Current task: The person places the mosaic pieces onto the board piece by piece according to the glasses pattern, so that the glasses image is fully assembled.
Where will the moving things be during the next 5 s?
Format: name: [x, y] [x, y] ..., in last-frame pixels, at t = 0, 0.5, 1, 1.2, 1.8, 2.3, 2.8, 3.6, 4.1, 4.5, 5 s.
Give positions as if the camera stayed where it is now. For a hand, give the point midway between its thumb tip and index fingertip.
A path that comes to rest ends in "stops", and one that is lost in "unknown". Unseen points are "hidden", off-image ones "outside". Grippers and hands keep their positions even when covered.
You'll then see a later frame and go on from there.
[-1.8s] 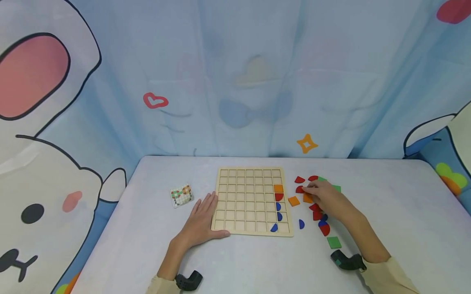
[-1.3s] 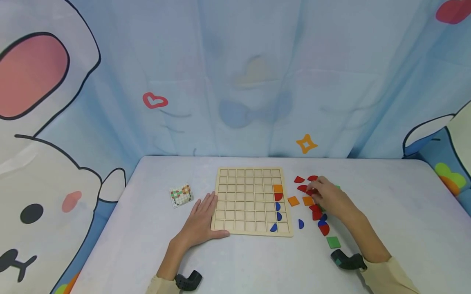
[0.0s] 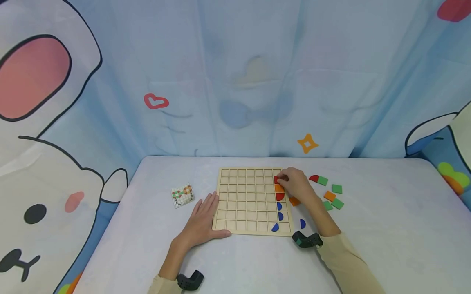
orange square piece: [330, 196] [330, 196] [330, 196] [330, 196] [330, 196] [330, 196] [330, 196] [328, 195] [328, 195] [304, 183] [268, 178]
right hand: [289, 179] [288, 180] [288, 179] [288, 180] [288, 179] [314, 189] [339, 199] [340, 201] [338, 200] [315, 185] [278, 178]

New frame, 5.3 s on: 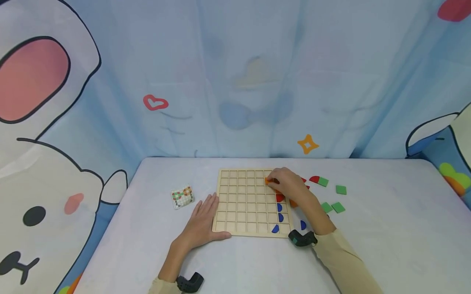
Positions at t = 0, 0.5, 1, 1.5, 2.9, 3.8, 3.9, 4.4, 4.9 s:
red quarter-circle piece: [314, 179] [314, 179] [314, 179] [314, 179] [313, 171] [261, 179] stops
right hand: [279, 182] [281, 185] [301, 170] [319, 172] [321, 174] [273, 180] [272, 181] [272, 182] [278, 178]

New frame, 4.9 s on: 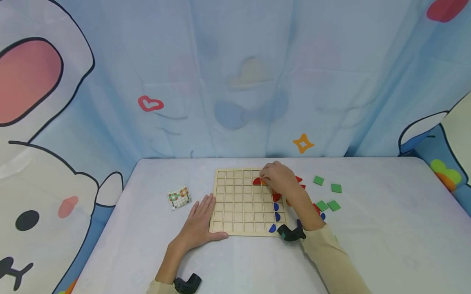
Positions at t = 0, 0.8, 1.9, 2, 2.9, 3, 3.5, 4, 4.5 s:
orange square piece: [306, 200] [306, 200] [305, 201] [305, 201] [304, 198] [302, 196] [271, 197] [267, 197] [266, 197]
right hand: [274, 178] [291, 174] [314, 203] [314, 203] [312, 201] [310, 198] [281, 197] stops

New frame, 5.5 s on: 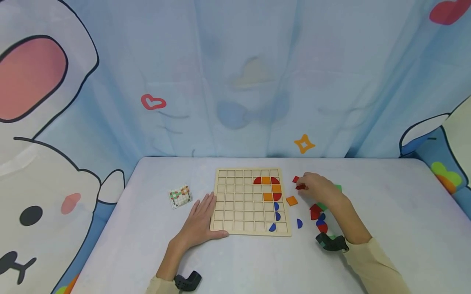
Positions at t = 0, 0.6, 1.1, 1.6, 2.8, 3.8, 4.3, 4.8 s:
red quarter-circle piece: [300, 187] [301, 187] [303, 187] [289, 185] [257, 195] stops
right hand: [308, 190] [307, 190] [310, 191] [298, 188] [271, 199] [282, 196] [301, 202] [299, 197]

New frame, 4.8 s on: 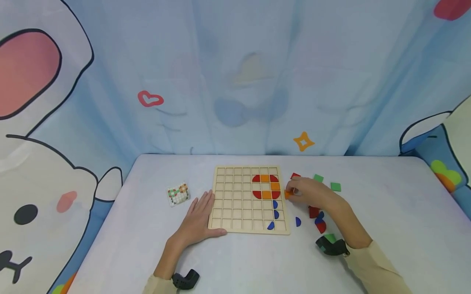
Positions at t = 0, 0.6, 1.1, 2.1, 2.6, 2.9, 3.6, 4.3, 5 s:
orange square piece: [288, 194] [263, 183] [257, 187] stops
right hand: [298, 196] [274, 184] [269, 188] [268, 188] [272, 188] [274, 184] [310, 176] [340, 184] [342, 187]

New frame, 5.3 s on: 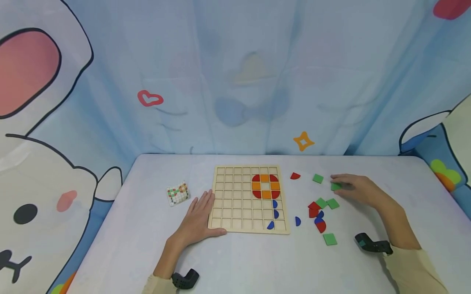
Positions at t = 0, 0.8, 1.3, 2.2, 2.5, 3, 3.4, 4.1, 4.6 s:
green square piece: [336, 186] [288, 168] [248, 184] stops
right hand: [341, 186] [298, 169] [258, 184] [262, 186] [283, 185] [320, 206] [321, 207] [319, 200] [319, 202]

